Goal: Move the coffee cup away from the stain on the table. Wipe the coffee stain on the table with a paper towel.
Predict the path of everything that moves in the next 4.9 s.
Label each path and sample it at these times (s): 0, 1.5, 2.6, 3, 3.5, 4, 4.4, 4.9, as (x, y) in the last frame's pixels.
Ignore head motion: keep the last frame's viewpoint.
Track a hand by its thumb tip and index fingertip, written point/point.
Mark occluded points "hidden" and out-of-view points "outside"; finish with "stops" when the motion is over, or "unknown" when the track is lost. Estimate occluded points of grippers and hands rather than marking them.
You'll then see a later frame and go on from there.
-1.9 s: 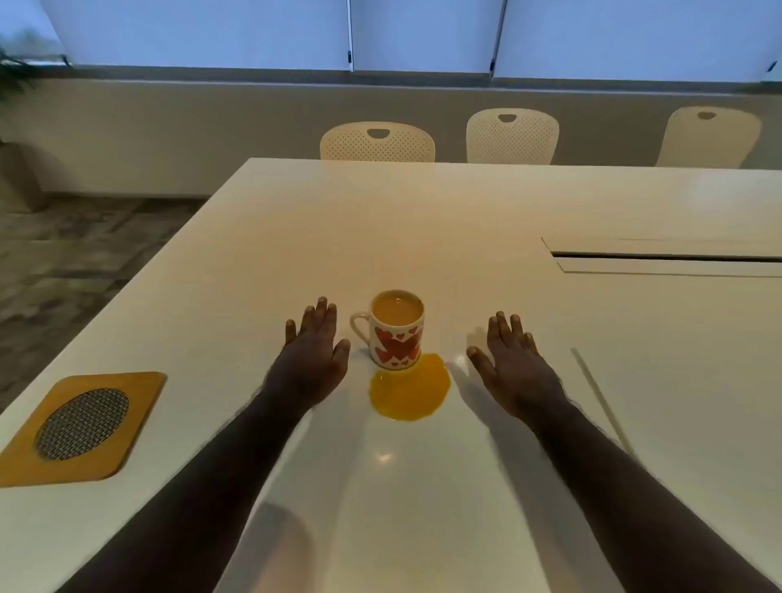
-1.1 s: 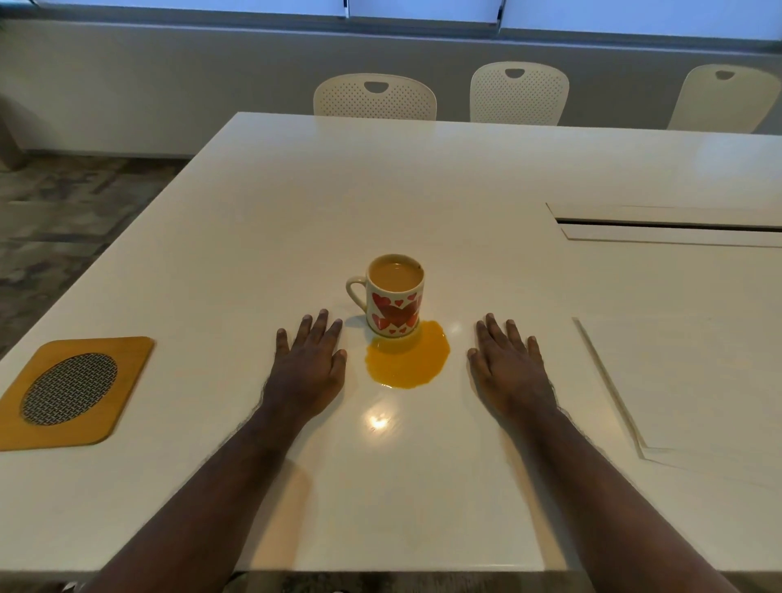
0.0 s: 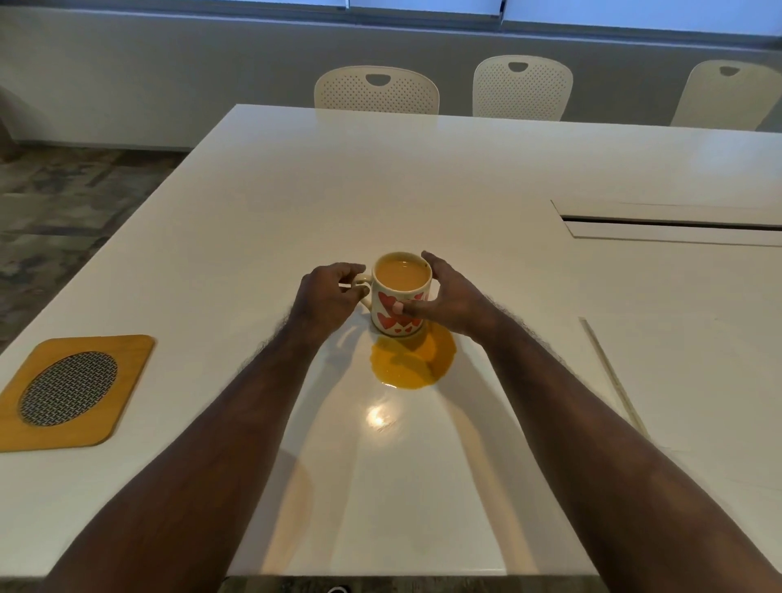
white mug with red hearts: (401, 295) (323, 267) (289, 280) stops
white paper towel: (706, 385) (706, 385) (706, 385) (706, 385) (706, 385) (706, 385) (706, 385) outside
left hand: (362, 284)/(360, 266) (284, 265)/(286, 263) (250, 281)/(251, 276) (228, 276)/(211, 234) (399, 287)/(390, 234) (560, 330)/(558, 283) (587, 350)/(582, 336) (603, 360)/(614, 339)
right hand: (390, 306)/(417, 256) (315, 280)/(325, 235) (284, 294)/(292, 251) (339, 288)/(363, 236) (479, 311)/(510, 267) (610, 349)/(643, 316) (641, 371)/(672, 347) (617, 382)/(647, 373)

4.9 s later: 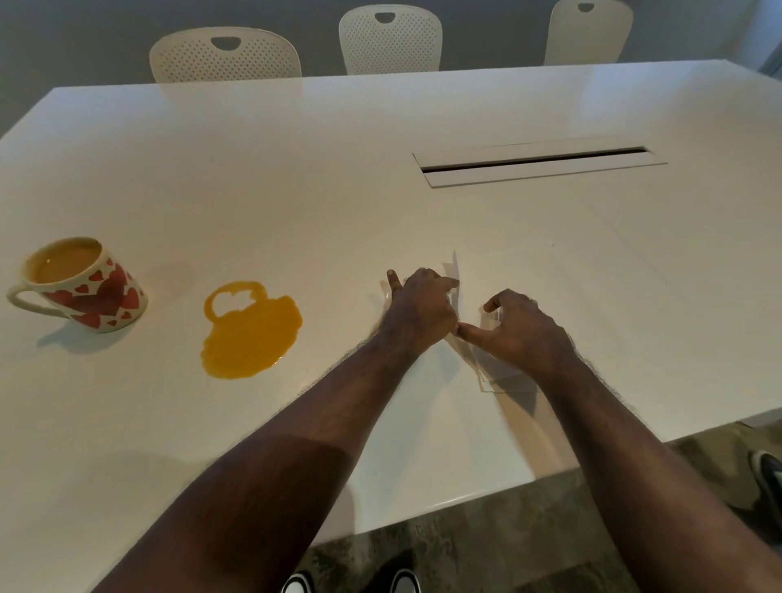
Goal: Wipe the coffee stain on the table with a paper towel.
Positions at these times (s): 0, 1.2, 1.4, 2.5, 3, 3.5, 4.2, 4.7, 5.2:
white paper towel: (562, 293) (528, 170) (450, 185) (293, 344) (292, 337) (285, 331) (335, 333) (300, 301) (283, 328)
left hand: (443, 306)/(455, 283) (452, 255)/(448, 246) (368, 243)/(404, 247) (192, 350)/(168, 318) (195, 346)/(183, 314) (208, 335)/(195, 298) (276, 342)/(263, 301) (247, 305)/(229, 269) (240, 344)/(212, 305)
right hand: (451, 325)/(487, 310) (513, 139)/(511, 145) (438, 145)/(430, 152) (255, 358)/(286, 302) (213, 349)/(266, 295) (205, 337)/(229, 292) (268, 348)/(280, 305) (236, 306)/(249, 269) (222, 349)/(219, 304)

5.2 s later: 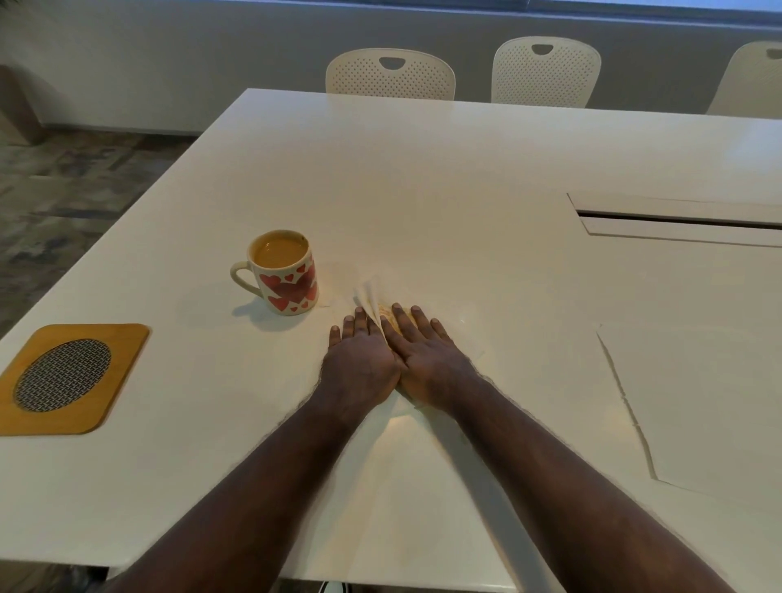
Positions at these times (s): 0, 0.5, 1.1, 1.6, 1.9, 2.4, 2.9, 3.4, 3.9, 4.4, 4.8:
white paper towel: (384, 334) (418, 378) (433, 325) (390, 316) (394, 345) (438, 343) (401, 346) (478, 305) (386, 292) (511, 343) (393, 390)
left hand: (396, 355)/(375, 311) (431, 410)/(413, 358) (434, 333)/(421, 293) (403, 337)/(382, 301) (412, 378)/(392, 341) (441, 361)/(450, 348) (385, 352)/(381, 336) (304, 374)/(284, 337) (304, 377)/(284, 337) stops
right hand: (384, 357)/(385, 313) (423, 417)/(427, 364) (427, 341)/(442, 300) (390, 339)/(389, 297) (399, 372)/(393, 325) (420, 404)/(453, 326) (393, 362)/(398, 318) (469, 324)/(471, 301) (374, 318)/(378, 287) (497, 368)/(508, 337) (390, 431)/(391, 385)

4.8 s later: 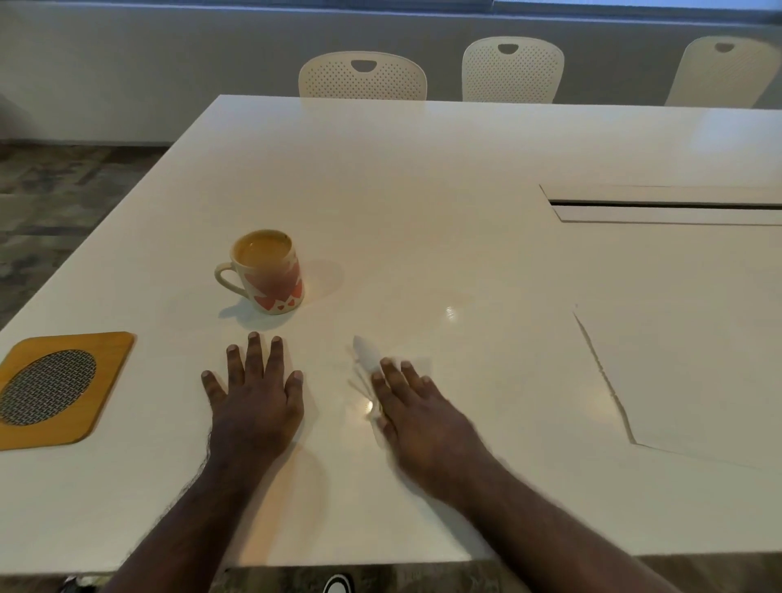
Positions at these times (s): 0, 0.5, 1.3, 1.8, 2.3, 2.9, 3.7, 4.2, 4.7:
white paper towel: (381, 377) (457, 273) (455, 319) (448, 315) (374, 260) (375, 409) (356, 452) (439, 360) (321, 414)
right hand: (381, 415)/(380, 373) (438, 295)/(448, 272) (439, 350)/(447, 317) (443, 337)/(449, 307) (361, 281)/(369, 260) (394, 444)/(377, 396) (371, 526)/(357, 477) (427, 390)/(434, 351) (314, 463)/(306, 413)

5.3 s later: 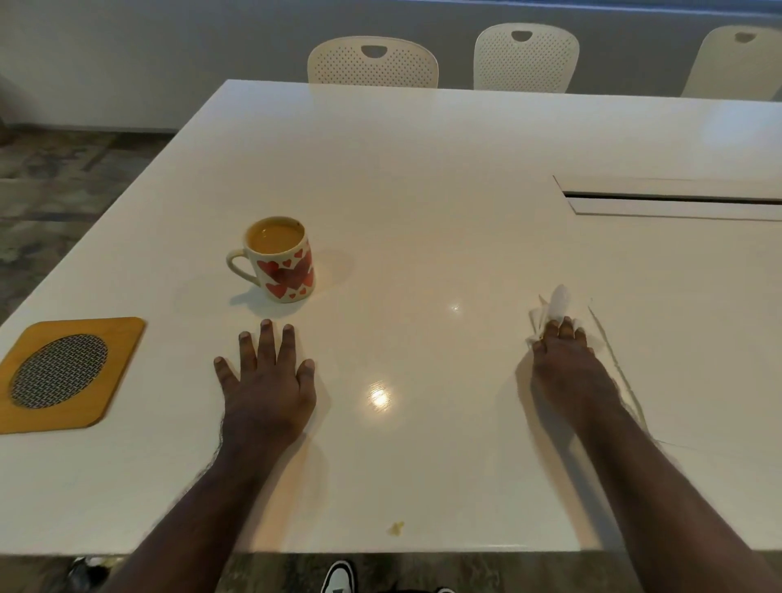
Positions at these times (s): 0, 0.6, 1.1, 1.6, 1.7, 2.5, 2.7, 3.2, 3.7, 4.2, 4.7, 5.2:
white mug with red hearts: (280, 259) (280, 259) (280, 259) (282, 260) (281, 260) (276, 255) (261, 237) (229, 217) (225, 223) (217, 216) stops
white paper towel: (558, 324) (366, 320) (411, 261) (373, 265) (365, 263) (357, 262) (340, 263) (274, 275) (335, 295) (283, 263) (298, 324) (338, 253)
left hand: (306, 362)/(286, 326) (309, 362)/(287, 325) (259, 307)/(230, 274) (244, 256)/(244, 252) (246, 258)/(246, 259) (236, 251)/(240, 249) (222, 237)/(226, 236) (187, 218)/(190, 217) (184, 224)/(185, 223) (173, 216)/(176, 217) stops
right hand: (540, 343)/(558, 322) (364, 339)/(368, 306) (397, 278)/(413, 257) (357, 283)/(367, 258) (353, 284)/(361, 257) (344, 283)/(350, 254) (329, 283)/(332, 254) (264, 303)/(258, 277) (336, 313)/(327, 290) (268, 293)/(263, 268) (311, 345)/(292, 321) (342, 261)/(345, 240)

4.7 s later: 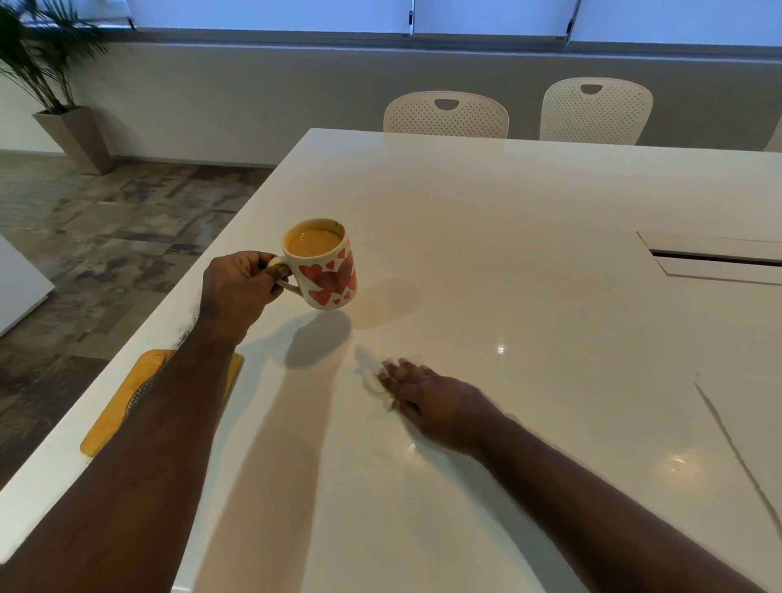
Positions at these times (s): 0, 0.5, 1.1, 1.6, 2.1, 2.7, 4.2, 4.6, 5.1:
white mug with red hearts: (320, 264) (328, 265) (343, 266) (352, 263) (358, 260) (342, 260) (340, 307) stops
white paper towel: (385, 374) (425, 304) (385, 335) (386, 321) (350, 320) (386, 327) (406, 422) (608, 410) (453, 392)
left hand: (281, 262)/(284, 261) (288, 262)/(291, 261) (302, 262)/(304, 261) (312, 258)/(315, 258) (314, 252)/(319, 252) (302, 258)/(306, 257) (300, 311)/(306, 305) (288, 325)/(270, 294) (358, 407)/(341, 372)
right hand: (398, 397)/(378, 370) (430, 314)/(432, 292) (382, 317)/(375, 309) (378, 288)/(374, 290) (343, 294)/(332, 288) (382, 299)/(370, 300) (398, 459)/(385, 417) (596, 424)/(598, 395) (438, 436)/(432, 400)

